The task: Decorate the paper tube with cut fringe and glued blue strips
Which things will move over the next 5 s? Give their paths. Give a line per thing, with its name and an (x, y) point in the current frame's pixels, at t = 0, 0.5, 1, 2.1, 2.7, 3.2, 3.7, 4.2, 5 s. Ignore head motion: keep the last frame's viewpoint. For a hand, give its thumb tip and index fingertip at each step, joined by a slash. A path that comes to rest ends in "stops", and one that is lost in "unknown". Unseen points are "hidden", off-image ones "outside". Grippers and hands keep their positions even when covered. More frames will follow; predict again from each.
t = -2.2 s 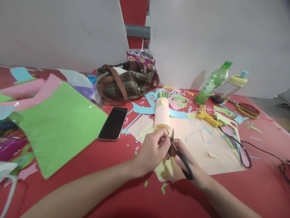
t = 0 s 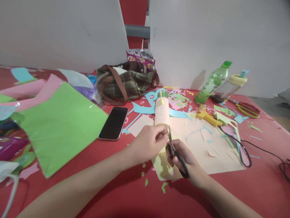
black-handled scissors: (173, 149) (173, 151) (185, 145) (191, 142) (177, 148) (176, 148) (175, 148) stops
tiny yellow paper piece: (168, 134) (166, 134) (171, 148) (177, 145) (170, 133) (170, 135) (170, 135) (169, 135) (167, 135)
left hand: (166, 137)/(164, 144) (164, 136)/(161, 144) (166, 152)/(163, 159) (176, 147)/(174, 155) (170, 133)/(170, 142) (170, 137)/(169, 145) (170, 136)/(168, 144) (167, 137)/(166, 145) (166, 138)/(162, 145)
right hand: (173, 157)/(169, 149) (169, 157)/(169, 149) (173, 150)/(179, 140) (178, 147)/(187, 137) (178, 155)/(170, 142) (178, 156)/(169, 143) (176, 155)/(170, 145) (175, 155)/(169, 146) (172, 151)/(171, 145)

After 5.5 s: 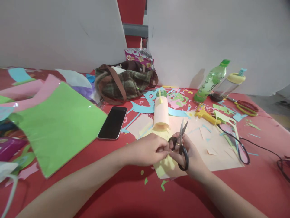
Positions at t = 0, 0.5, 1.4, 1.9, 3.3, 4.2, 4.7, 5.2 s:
black-handled scissors: (180, 144) (182, 142) (178, 144) (175, 148) stops
tiny yellow paper piece: (169, 150) (171, 148) (170, 135) stops
left hand: (167, 153)/(161, 160) (169, 151)/(165, 158) (170, 136)/(169, 145) (168, 136)/(169, 143) (166, 138)/(166, 145) (166, 135)/(167, 142) (168, 135)/(166, 143) (168, 135)/(164, 144)
right hand: (170, 152)/(174, 139) (171, 149)/(177, 138) (174, 149)/(173, 139) (173, 156)/(169, 146) (171, 155)/(169, 147) (174, 154)/(169, 144) (174, 154)/(169, 146) (173, 153)/(169, 147)

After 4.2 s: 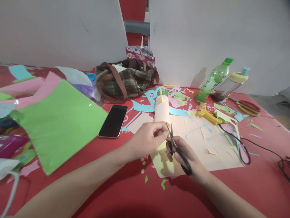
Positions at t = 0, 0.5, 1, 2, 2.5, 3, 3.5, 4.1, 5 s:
black-handled scissors: (174, 146) (175, 146) (175, 146) (182, 141) (181, 142) (182, 141) (185, 140) (176, 145) (175, 146)
tiny yellow paper piece: (169, 131) (170, 133) (170, 133) (172, 148) (171, 149) (172, 147) (174, 146) (169, 129) (168, 131)
left hand: (167, 134)/(168, 141) (169, 134)/(167, 142) (169, 134)/(165, 143) (171, 150)/(164, 158) (168, 151)/(163, 158) (168, 150)/(166, 156) (172, 148)/(171, 154) (166, 131)/(166, 138) (164, 134)/(166, 140)
right hand: (175, 153)/(170, 143) (175, 153)/(170, 145) (174, 152)/(170, 146) (173, 149)/(177, 136) (172, 149)/(177, 137) (172, 150)/(177, 137) (175, 146)/(180, 134) (176, 153)/(171, 141) (175, 154)/(169, 143)

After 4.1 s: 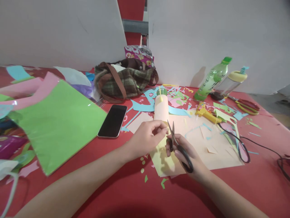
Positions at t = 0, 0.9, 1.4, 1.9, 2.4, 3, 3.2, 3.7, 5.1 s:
black-handled scissors: (176, 144) (174, 145) (173, 145) (173, 145) (178, 141) (178, 141) (177, 142) (177, 141) (186, 131)
tiny yellow paper piece: (168, 128) (168, 131) (167, 131) (166, 131) (162, 138) (168, 148) (168, 149) (168, 149) hidden
left hand: (165, 130)/(166, 137) (164, 133)/(165, 140) (164, 136)/(166, 141) (165, 133)/(163, 140) (160, 139)/(158, 146) (164, 152)/(160, 156) (163, 152)/(161, 155) (161, 153)/(162, 156) (160, 145)/(160, 148)
right hand: (175, 152)/(171, 140) (174, 153)/(169, 143) (173, 152)/(170, 143) (171, 151)/(169, 144) (172, 145)/(175, 136) (168, 152)/(175, 136) (168, 153)/(174, 137) (169, 152)/(174, 137) (177, 138)/(183, 128)

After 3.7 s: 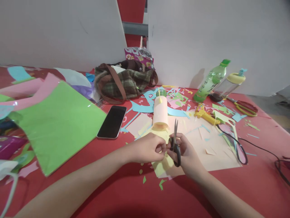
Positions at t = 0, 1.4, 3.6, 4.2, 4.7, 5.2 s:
black-handled scissors: (175, 143) (185, 133) (186, 132) (185, 134) (180, 139) (179, 140)
yellow paper strip: hidden hidden hidden (161, 138) (168, 136) (169, 137)
left hand: (160, 154)/(160, 157) (159, 146)/(158, 149) (156, 148)/(160, 145) (164, 136)/(159, 144) (170, 140)/(167, 142) (169, 144)/(169, 144)
right hand: (167, 153)/(172, 139) (176, 139)/(181, 130) (176, 138)/(183, 130) (176, 139)/(182, 131) (172, 145)/(178, 133) (173, 145)/(178, 135)

